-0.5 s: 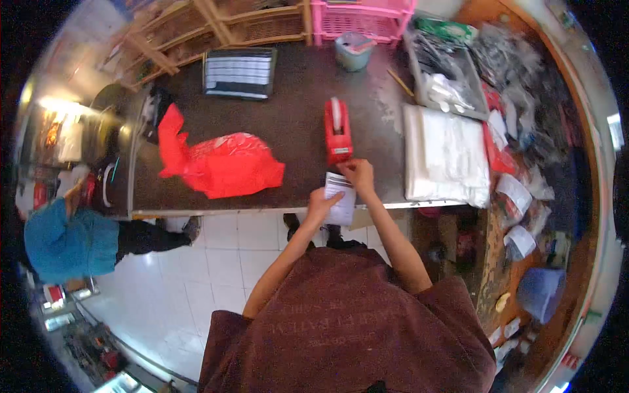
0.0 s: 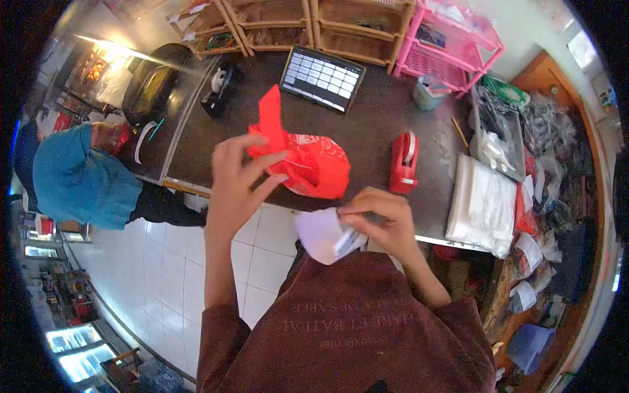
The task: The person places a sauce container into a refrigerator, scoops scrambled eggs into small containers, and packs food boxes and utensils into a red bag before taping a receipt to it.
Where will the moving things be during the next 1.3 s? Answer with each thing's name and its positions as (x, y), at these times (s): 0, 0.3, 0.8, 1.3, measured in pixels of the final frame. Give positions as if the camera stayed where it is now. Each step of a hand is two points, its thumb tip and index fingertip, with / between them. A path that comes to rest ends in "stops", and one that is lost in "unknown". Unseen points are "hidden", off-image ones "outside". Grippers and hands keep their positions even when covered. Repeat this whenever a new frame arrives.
red plastic bag: (310, 164) (304, 149) (295, 150) (301, 151)
white paper receipt: (327, 234) (288, 186) (275, 177) (289, 174)
left hand: (279, 177)/(277, 162) (279, 154)/(277, 147) (278, 154)/(282, 149) (289, 153)/(289, 146)
right hand: (346, 225)/(345, 211) (289, 164)/(290, 153) (294, 152)/(296, 142) (300, 148)/(303, 135)

